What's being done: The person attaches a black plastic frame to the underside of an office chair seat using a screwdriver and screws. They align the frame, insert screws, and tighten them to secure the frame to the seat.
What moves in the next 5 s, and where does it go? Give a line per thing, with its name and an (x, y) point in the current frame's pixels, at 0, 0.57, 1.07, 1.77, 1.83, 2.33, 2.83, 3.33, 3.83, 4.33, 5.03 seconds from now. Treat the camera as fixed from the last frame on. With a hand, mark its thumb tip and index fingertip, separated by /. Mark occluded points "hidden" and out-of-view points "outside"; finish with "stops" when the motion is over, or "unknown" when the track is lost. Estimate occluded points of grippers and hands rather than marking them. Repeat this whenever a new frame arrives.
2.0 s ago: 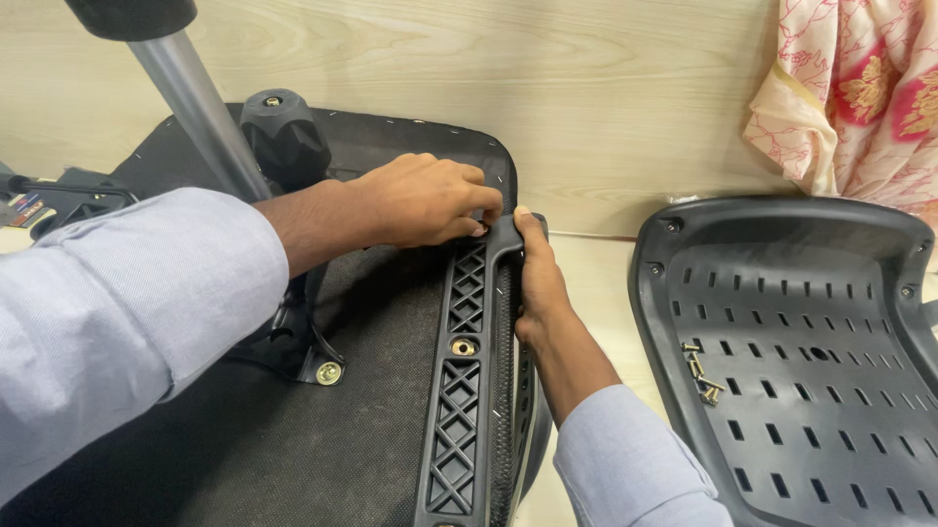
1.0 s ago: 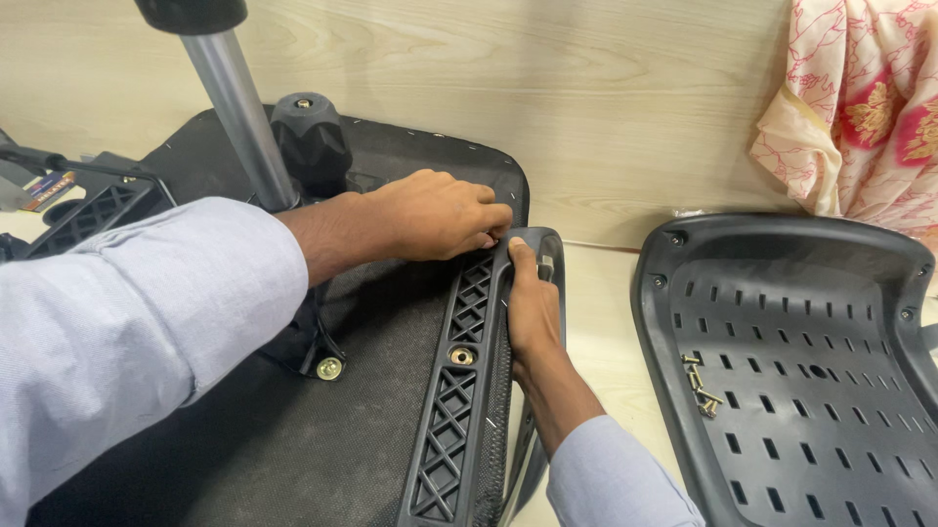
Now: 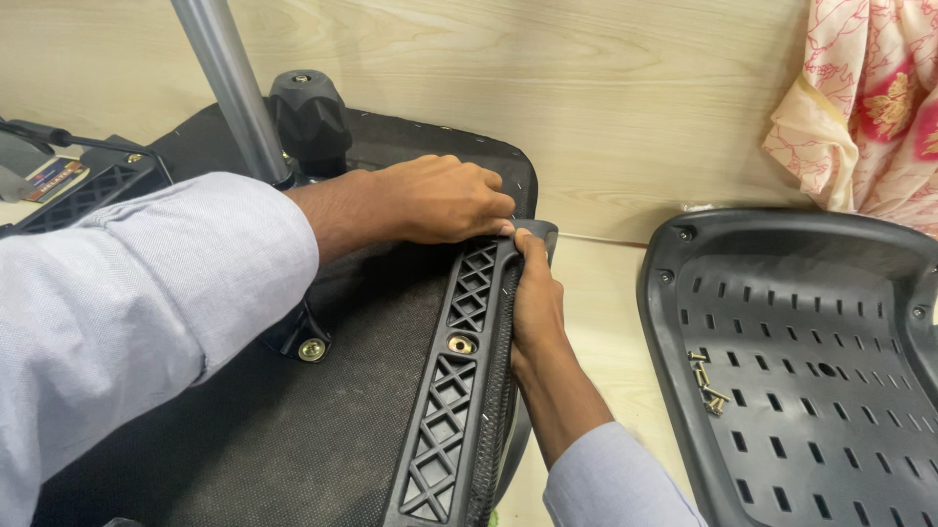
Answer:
black-handled screwdriver: hidden hidden hidden hidden hidden (388, 187) (423, 140) (468, 78) (467, 84) (450, 80) (459, 86)
left hand: (513, 232)/(483, 226) (497, 235)/(496, 224) (501, 230)/(492, 220) (504, 229)/(495, 215) (505, 228)/(495, 214) (485, 105)/(498, 58) unknown

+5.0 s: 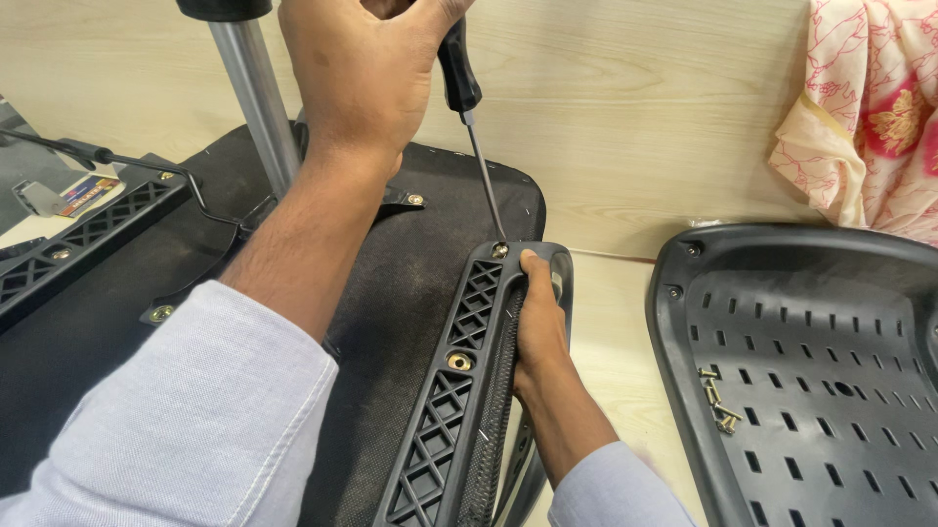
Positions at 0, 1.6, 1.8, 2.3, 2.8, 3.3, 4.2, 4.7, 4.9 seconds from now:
black-handled screwdriver: (467, 116) (485, 102) (501, 97) (526, 108) (504, 115) hidden hidden hidden hidden
left hand: outside/(432, 21) outside outside outside outside/(569, 1) (490, 250)/(499, 247) (509, 255)/(482, 254) (488, 255)/(468, 267) (483, 261)/(463, 278)
right hand: (527, 252)/(487, 281) (523, 260)/(487, 282) (522, 257)/(486, 279) (521, 257)/(486, 285) (520, 254)/(485, 286) (520, 257)/(486, 286) (523, 257)/(480, 293) (503, 255)/(467, 302) (496, 259)/(465, 314)

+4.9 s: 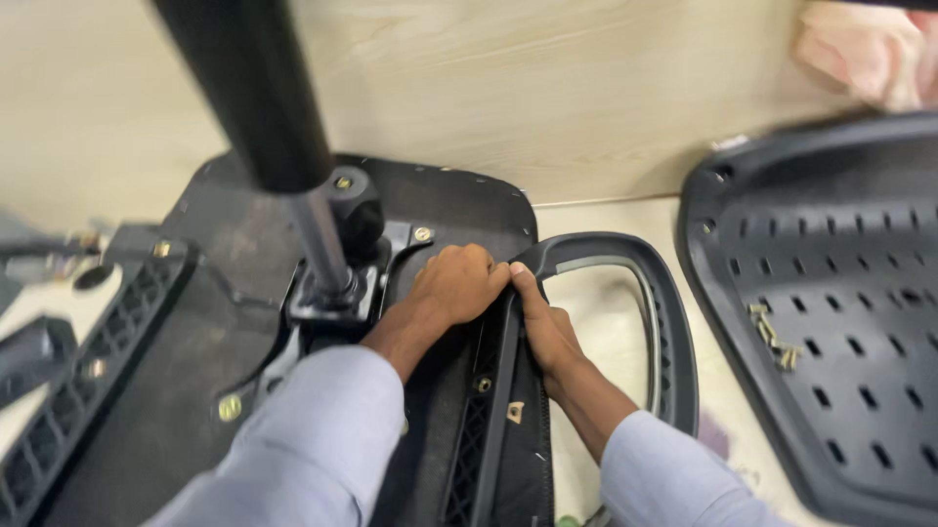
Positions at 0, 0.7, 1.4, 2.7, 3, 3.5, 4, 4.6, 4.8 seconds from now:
black plastic loop armrest frame: (495, 395) (495, 394) (484, 417) (484, 417) (484, 417) (484, 417) (620, 505) (603, 417) (597, 391)
black-handled screwdriver: hidden (410, 363) (455, 421) (736, 429) (758, 399) (807, 369) (836, 368) (843, 371) (882, 349)
brass screw: hidden (481, 259) (562, 320) hidden (831, 343) hidden hidden hidden hidden
left hand: (507, 266)/(489, 282) (473, 256)/(471, 282) (564, 309)/(554, 338) (812, 296)/(803, 310) (757, 272)/(763, 279) (721, 260)/(725, 275) (571, 280)/(560, 221) (572, 248)/(540, 223) (587, 222)/(562, 181)
right hand: (521, 265)/(499, 317) (520, 277)/(505, 309) (571, 316)/(574, 304) (879, 323)/(864, 305) (843, 318)/(818, 316) (844, 374)/(794, 348) (842, 373)/(800, 354) (845, 377)/(807, 359) (887, 362)/(847, 338)

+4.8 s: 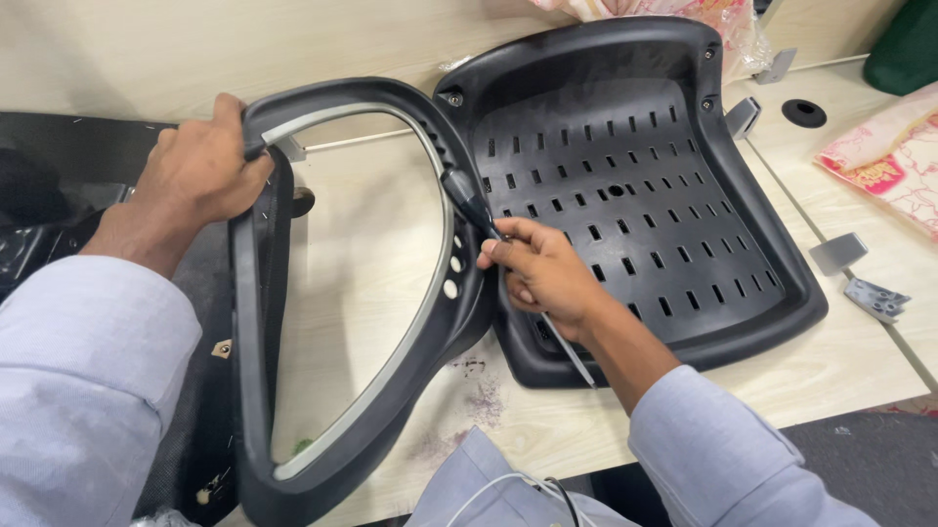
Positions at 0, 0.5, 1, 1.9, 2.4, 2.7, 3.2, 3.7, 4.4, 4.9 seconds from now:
black plastic loop armrest frame: (256, 315) (437, 323) (564, 268) (673, 267) (685, 264) (270, 360) stops
black-handled screwdriver: (495, 237) (631, 161) (683, 119) (697, 157) (678, 158) (604, 189) (473, 222) (220, 271) outside outside
black office chair seat with gas lift column: (51, 242) (51, 242) (51, 242) (51, 242) (51, 242) (51, 242) (51, 242) (51, 242) (4, 397) outside
left hand: (259, 157)/(231, 119) (365, 164)/(332, 140) (456, 174)/(426, 171) (575, 251)/(525, 254) (584, 249)/(525, 253) (526, 181)/(520, 223) (418, 181)/(429, 200) (79, 228)/(97, 213) outside outside
right hand: (490, 246)/(480, 233) (579, 210)/(638, 144) (639, 210)/(707, 106) (694, 184)/(720, 161) (654, 172)/(684, 158) (574, 206)/(613, 197) (438, 254)/(481, 221) (181, 290)/(200, 254) outside outside

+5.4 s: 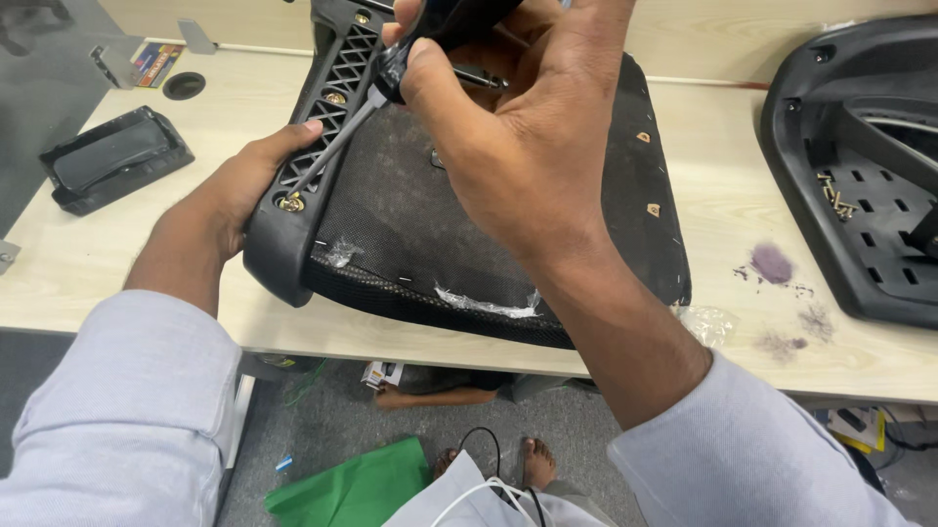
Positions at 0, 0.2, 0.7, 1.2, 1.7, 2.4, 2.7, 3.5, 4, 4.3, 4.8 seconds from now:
black-handled screwdriver: (384, 88) (371, 91) (361, 65) outside outside (238, 4) (247, 1) (169, 34) (191, 34) (184, 15) (57, 68)
black office chair seat with gas lift column: (462, 198) (429, 190) (420, 180) (371, 186) (340, 174) stops
left hand: (312, 131)/(331, 164) (308, 130)/(332, 158) (303, 139)/(333, 163) (307, 167)/(314, 188) (298, 172)/(277, 165) outside (248, 17)/outside (328, 190)/(240, 58) (351, 227)/(284, 176) (344, 226)/(268, 179) (350, 227)/(273, 172)
right hand: (419, 45)/outside (421, 61)/outside (392, 58)/outside (253, 13)/outside outside outside outside outside outside outside outside

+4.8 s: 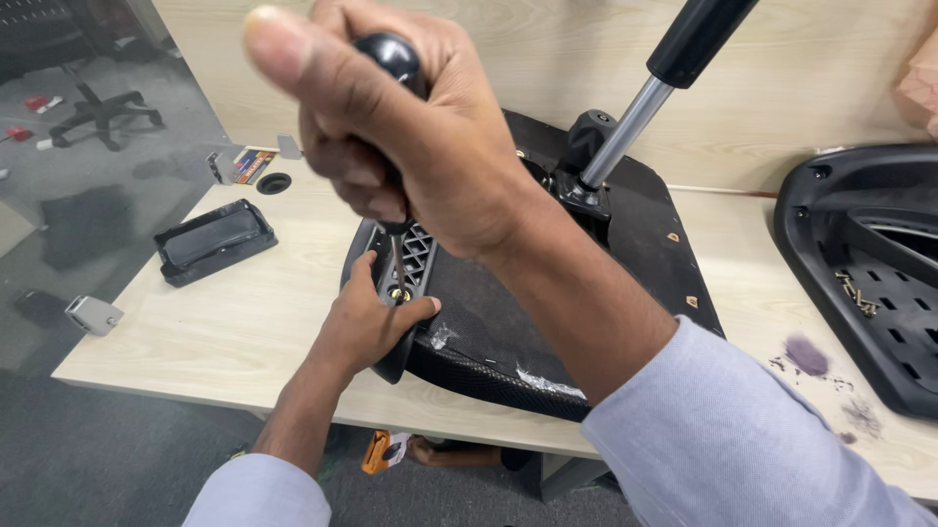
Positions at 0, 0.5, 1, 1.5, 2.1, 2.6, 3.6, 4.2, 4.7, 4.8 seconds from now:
black-handled screwdriver: (394, 212) (439, 166) (413, 173) (448, 180) (484, 203) (464, 177) (455, 150) (467, 149) (443, 84) (445, 75)
left hand: (435, 306)/(366, 255) (429, 295)/(365, 265) (413, 295)/(365, 270) (401, 300)/(367, 264) (399, 298)/(360, 266) (395, 300)/(361, 266) (411, 296)/(356, 264) (398, 303)/(359, 272) (426, 296)/(351, 277) (421, 291)/(346, 275)
right hand: (330, 66)/(372, 146) (410, 21)/(432, 69) (366, 105)/(427, 28) (436, 175)/(514, 37) (490, 177)/(597, 70) (456, 116)/(520, 35) (462, 65)/outside (478, 85)/outside (400, 70)/outside (409, 55)/outside

